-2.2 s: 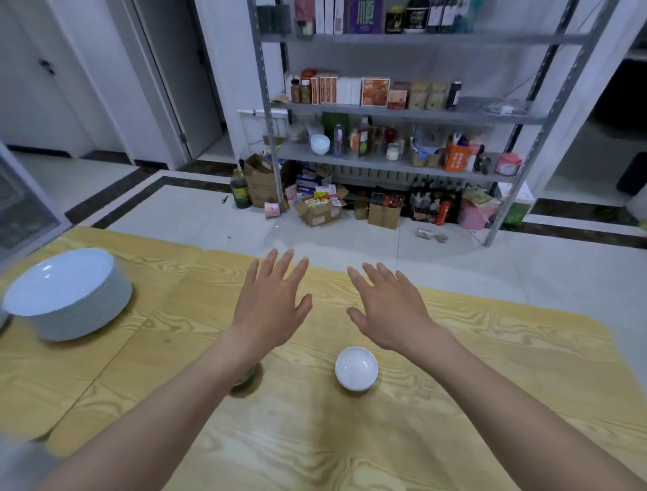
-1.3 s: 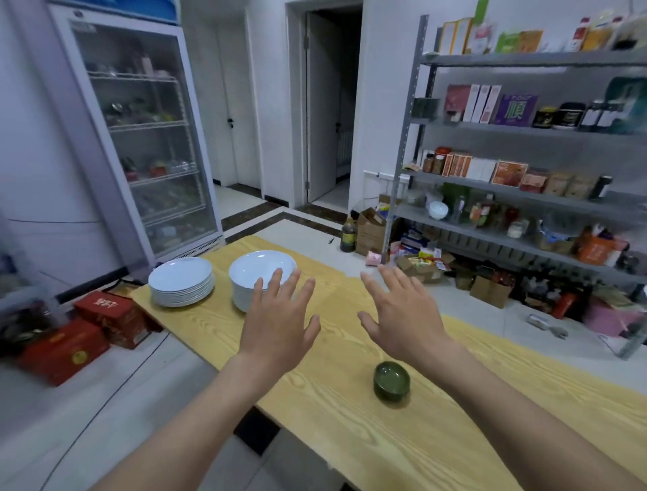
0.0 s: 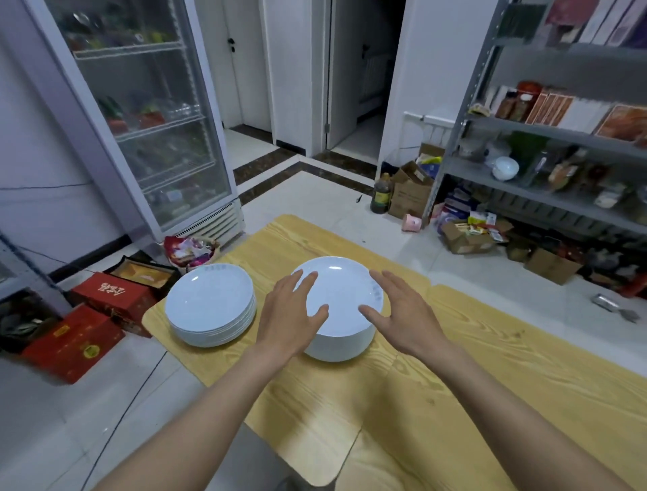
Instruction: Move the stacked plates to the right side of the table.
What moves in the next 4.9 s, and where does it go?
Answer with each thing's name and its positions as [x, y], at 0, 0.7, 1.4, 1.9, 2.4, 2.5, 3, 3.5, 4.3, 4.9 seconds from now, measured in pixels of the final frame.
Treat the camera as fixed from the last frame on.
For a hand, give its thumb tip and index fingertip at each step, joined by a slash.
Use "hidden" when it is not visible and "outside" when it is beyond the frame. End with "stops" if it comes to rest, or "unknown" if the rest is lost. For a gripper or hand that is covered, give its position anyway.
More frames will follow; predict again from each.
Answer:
tall stack of large white plates: [339, 305] [330, 298] [329, 299] [338, 293] [415, 350] [449, 385] outside outside hidden outside
left hand: [325, 301]/[313, 269] [309, 310]/[298, 267] [303, 306]/[297, 274] [307, 300]/[303, 263] [370, 341]/[375, 288] [397, 367]/[403, 307] outside outside outside outside
right hand: [360, 304]/[370, 269] [342, 320]/[381, 290] [351, 320]/[373, 291] [368, 318]/[388, 285] [460, 399]/[495, 348] [499, 441]/[534, 382] outside unknown

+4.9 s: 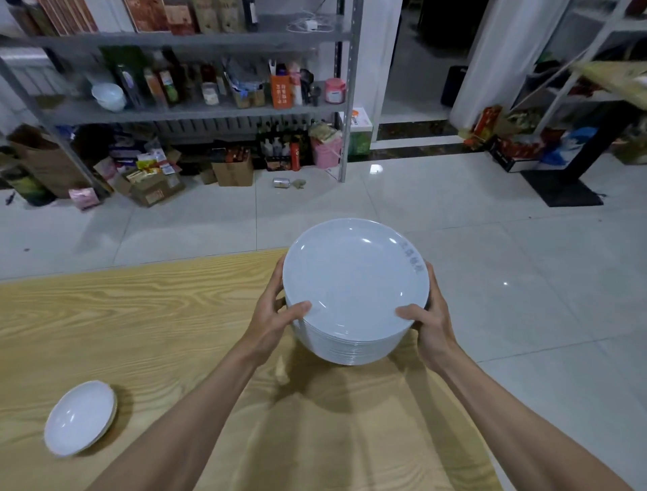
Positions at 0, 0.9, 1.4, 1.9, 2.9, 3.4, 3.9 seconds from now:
tall stack of large white plates: [355, 289] [356, 273] [358, 270] [358, 270] [315, 280] stops
left hand: [315, 304]/[295, 254] [329, 283]/[311, 243] [326, 282]/[313, 243] [319, 297]/[306, 275] outside unknown
right hand: [397, 312]/[406, 259] [397, 290]/[402, 249] [394, 289]/[400, 252] [392, 298]/[395, 285] outside outside outside

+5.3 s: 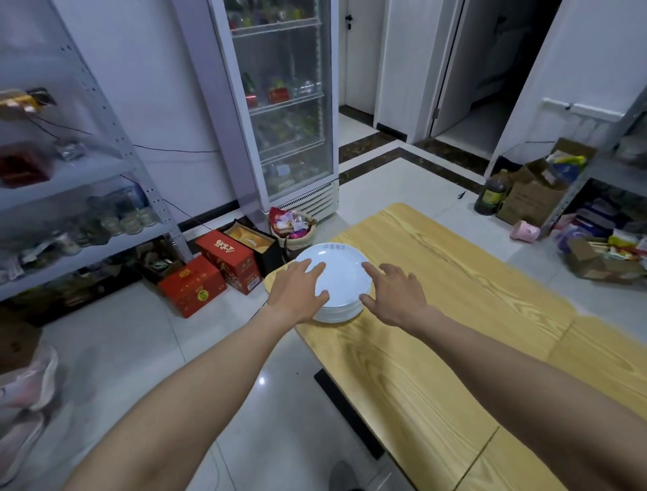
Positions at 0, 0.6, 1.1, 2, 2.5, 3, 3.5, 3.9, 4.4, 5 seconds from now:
shorter stack of white deep plates: [336, 281] [330, 279] [329, 277] [377, 289] [549, 440] outside outside hidden hidden outside
left hand: [327, 287]/[321, 258] [309, 287]/[304, 262] [308, 286]/[310, 263] [348, 299]/[357, 274] [505, 442]/[519, 397] outside outside outside unknown
right hand: [360, 292]/[365, 261] [342, 290]/[357, 275] [334, 295]/[351, 274] [378, 315]/[403, 294] [557, 490]/[607, 465] outside outside unknown

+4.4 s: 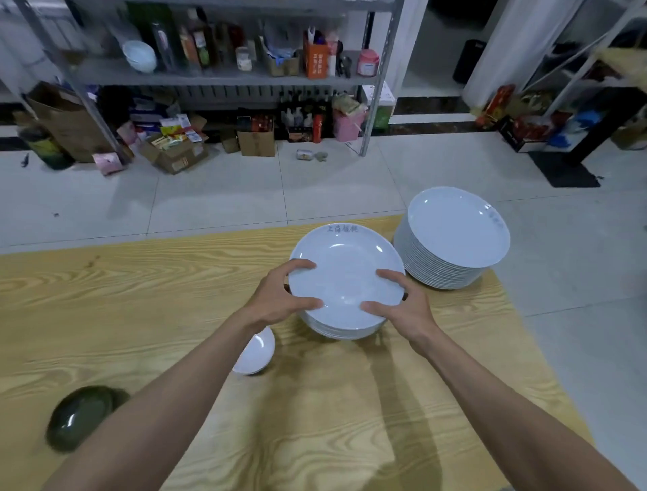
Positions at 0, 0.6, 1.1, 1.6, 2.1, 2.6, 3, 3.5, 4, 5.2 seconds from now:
shorter stack of white deep plates: [346, 279] [354, 262] [349, 255] stops
small green dishes: [80, 417] [80, 417] [80, 417] [80, 417] [80, 417] [80, 417] [80, 417] [80, 417] [80, 417] [121, 389]
left hand: [323, 305]/[317, 266] [336, 279]/[330, 251] [333, 270]/[326, 242] [331, 271]/[326, 244] [324, 262]/[316, 246] [289, 309]/[286, 270] [168, 402]/[170, 339] [78, 476]/[75, 401] outside/[31, 438] [116, 407]/[111, 385]
right hand: [360, 306]/[375, 273] [366, 281]/[378, 257] [360, 274]/[372, 251] [360, 273]/[372, 251] [365, 270]/[377, 257] [327, 323]/[343, 278] [214, 421]/[241, 351] [148, 470]/[168, 391] [135, 488]/[151, 413] [224, 367]/[238, 341]

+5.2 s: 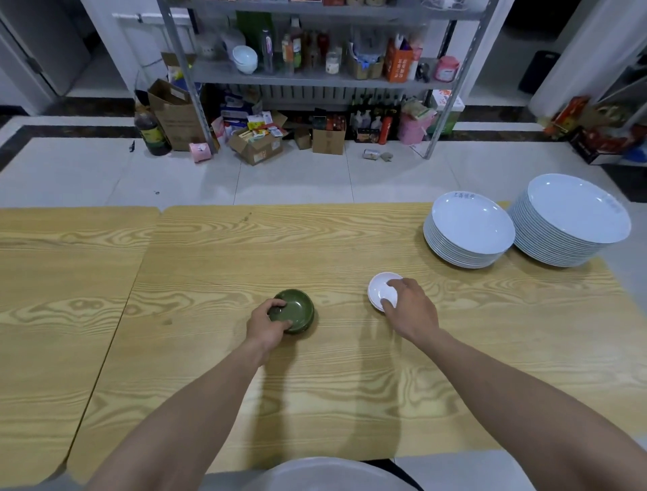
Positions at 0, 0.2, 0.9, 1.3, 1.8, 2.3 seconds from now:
small green dishes: [292, 310] [307, 304] [332, 269] [352, 240] [355, 236] [356, 236]
small white dishes: [384, 291] [389, 293] [399, 266] [398, 251] [395, 248] [396, 245]
left hand: [291, 322]/[288, 305] [306, 315]/[302, 297] [331, 281]/[328, 263] [351, 250]/[348, 233] [355, 246]/[352, 231] [356, 239]/[352, 229]
right hand: [385, 298]/[390, 282] [399, 300]/[404, 289] [409, 278]/[411, 265] [407, 256]/[410, 249] [403, 252]/[407, 245] [402, 246]/[407, 243]

